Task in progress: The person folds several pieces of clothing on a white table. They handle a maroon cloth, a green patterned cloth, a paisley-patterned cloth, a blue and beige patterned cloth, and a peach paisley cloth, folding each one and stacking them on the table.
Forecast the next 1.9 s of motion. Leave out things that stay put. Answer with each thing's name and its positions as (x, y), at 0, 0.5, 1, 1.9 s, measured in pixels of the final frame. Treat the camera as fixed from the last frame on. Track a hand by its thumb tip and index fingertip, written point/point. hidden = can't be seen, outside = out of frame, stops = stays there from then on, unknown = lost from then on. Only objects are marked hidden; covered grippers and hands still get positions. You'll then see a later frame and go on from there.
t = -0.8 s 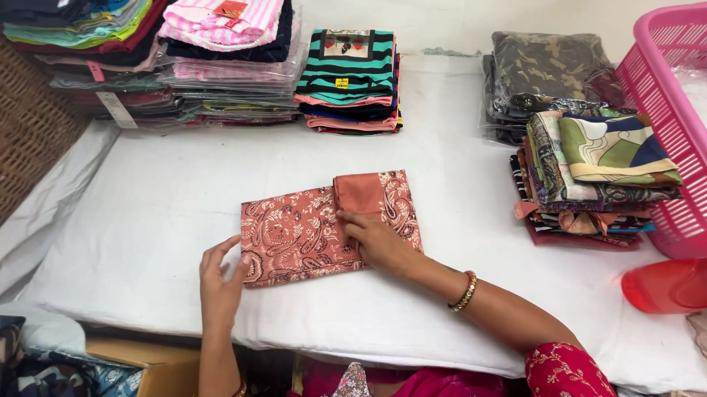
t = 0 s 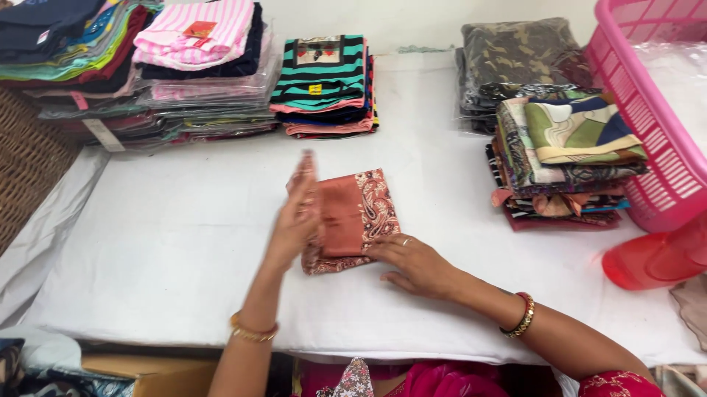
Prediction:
peach paisley cloth: (345, 221) (359, 219) (359, 221) (367, 225)
left hand: (317, 216)/(308, 173) (366, 196)/(367, 180) (382, 219)/(386, 187) (393, 210)/(408, 184)
right hand: (384, 279)/(368, 253) (403, 238)/(401, 217) (388, 219)/(403, 192) (402, 234)/(405, 192)

